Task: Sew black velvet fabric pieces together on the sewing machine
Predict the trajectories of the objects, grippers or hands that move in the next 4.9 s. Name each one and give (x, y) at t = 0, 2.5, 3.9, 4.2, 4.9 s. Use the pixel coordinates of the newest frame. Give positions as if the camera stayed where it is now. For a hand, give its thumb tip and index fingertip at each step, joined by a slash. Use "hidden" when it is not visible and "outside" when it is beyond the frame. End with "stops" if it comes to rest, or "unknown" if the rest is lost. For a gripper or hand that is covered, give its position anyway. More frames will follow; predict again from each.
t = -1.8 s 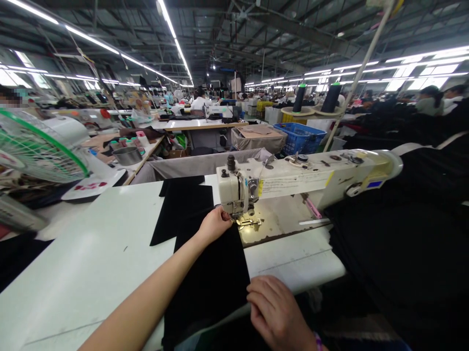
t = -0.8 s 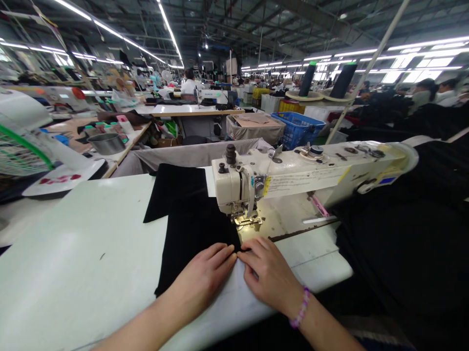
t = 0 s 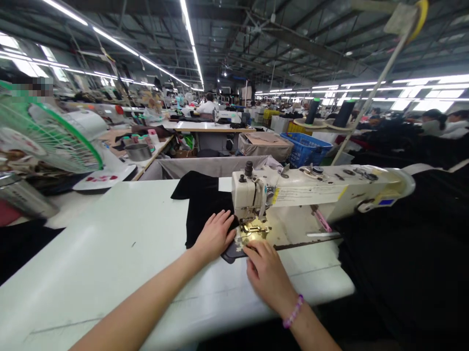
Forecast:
black velvet fabric piece: (205, 207) (196, 188) stops
black velvet fabric piece: hidden (447, 283) outside (241, 315) (242, 292)
left hand: (235, 231)/(237, 219) (302, 307)/(307, 244) unknown
right hand: (253, 260)/(242, 252) outside outside (288, 310)/(284, 313) (271, 247)/(272, 246)

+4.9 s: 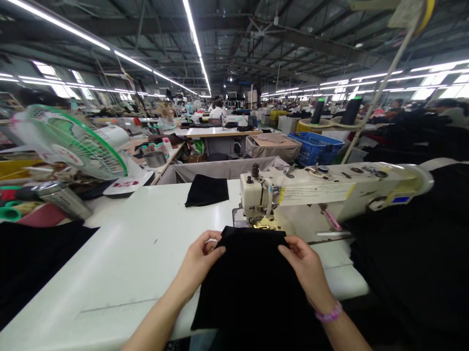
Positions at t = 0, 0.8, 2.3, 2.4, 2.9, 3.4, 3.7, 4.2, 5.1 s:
black velvet fabric piece: (253, 283) (250, 300) (246, 289) (233, 293) (229, 296) (232, 273) (233, 273) (232, 236) (223, 207)
left hand: (225, 245)/(224, 242) (209, 261)/(209, 259) (197, 251)/(183, 256) (194, 238)/(180, 243) (246, 235)/(246, 234) (247, 223)/(246, 222) (247, 225)/(248, 221) (254, 283)/(269, 276) (246, 228)/(251, 224)
right hand: (279, 242)/(280, 242) (301, 258)/(303, 249) (294, 252)/(301, 251) (288, 277)/(291, 269) (280, 321)/(265, 319) (282, 301)/(268, 299) (283, 305)/(266, 298) (275, 278)/(258, 268) (264, 249)/(255, 242)

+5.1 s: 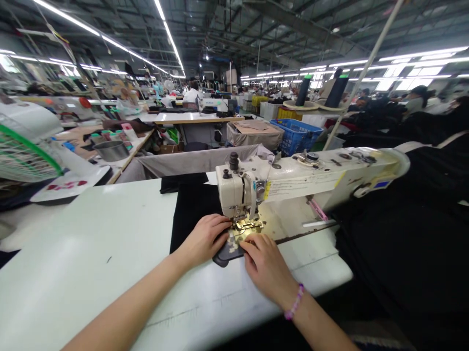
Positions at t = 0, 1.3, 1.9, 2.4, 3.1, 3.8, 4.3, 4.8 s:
black velvet fabric piece: (196, 210) (183, 217) (179, 178) hidden hidden hidden hidden hidden
black velvet fabric piece: hidden hidden (431, 240) outside (321, 329) hidden (239, 307) (242, 303)
left hand: (228, 231)/(233, 225) (211, 241)/(215, 219) (213, 226)/(216, 215) (293, 297)/(309, 249) (304, 310)/(274, 260) unknown
right hand: (249, 253)/(239, 245) (290, 270)/(279, 263) (392, 259)/(388, 263) outside (422, 308)/(356, 265) unknown

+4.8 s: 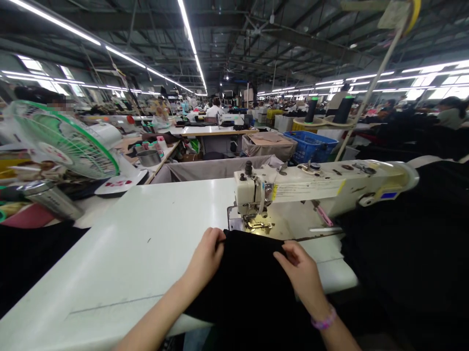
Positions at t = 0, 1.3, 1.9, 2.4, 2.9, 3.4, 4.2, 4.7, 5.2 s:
black velvet fabric piece: (251, 283) (244, 296) (235, 292) (229, 290) (231, 283) (199, 273) (222, 282) (223, 271) (221, 246)
left hand: (220, 244)/(224, 242) (200, 255)/(199, 255) (192, 253)/(187, 258) (191, 254)/(175, 253) (194, 255)/(180, 257) (197, 208)/(181, 211) (241, 226)/(240, 226) (242, 220)/(241, 219) (246, 293)/(261, 285)
right hand: (277, 250)/(279, 253) (289, 258)/(291, 254) (283, 255)/(284, 251) (280, 251)/(282, 249) (280, 246)/(286, 246) (266, 282)/(268, 268) (273, 302)/(264, 307) (272, 296)/(260, 298) (269, 287)/(256, 284)

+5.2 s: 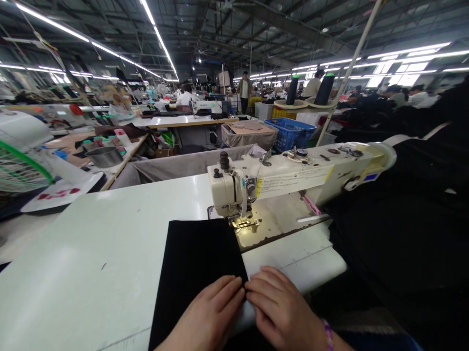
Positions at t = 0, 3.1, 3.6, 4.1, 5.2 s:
black velvet fabric piece: (198, 263) (163, 225) (163, 225) (163, 225) (167, 254)
black velvet fabric piece: hidden hidden hidden (245, 337) (234, 300)
left hand: (234, 316)/(251, 301) outside/(252, 333) unknown
right hand: (260, 304)/(244, 304) (299, 324)/(285, 294) unknown

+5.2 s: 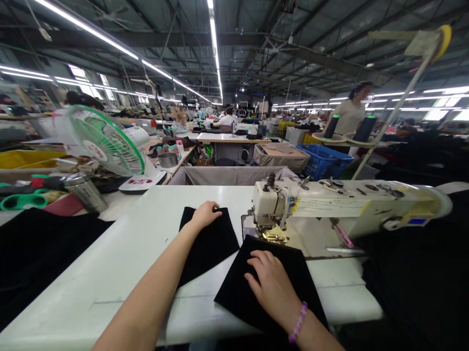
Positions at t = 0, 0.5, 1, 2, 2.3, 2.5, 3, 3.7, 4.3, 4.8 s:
black velvet fabric piece: (209, 242) (192, 259) (189, 245) (205, 219) stops
black velvet fabric piece: (271, 285) (274, 292) (274, 292) (283, 291) (282, 293) (281, 293) (271, 291) (275, 290) (274, 289) (291, 281)
left hand: (221, 212)/(218, 208) (215, 213)/(220, 211) (216, 191)/(214, 195) (249, 247)/(244, 246) (244, 253)/(238, 239) (238, 253)/(232, 248) (233, 255)/(227, 243) (234, 243)/(234, 245) (232, 242)/(226, 247) (231, 242)/(213, 239)
right hand: (250, 273)/(244, 267) (222, 233)/(222, 227) (210, 255)/(217, 273) (305, 254)/(307, 258) (309, 263)/(303, 259) (312, 261)/(305, 257) (308, 261)/(304, 256) (313, 259)/(307, 255) (318, 261)/(315, 255) (314, 251)/(314, 252)

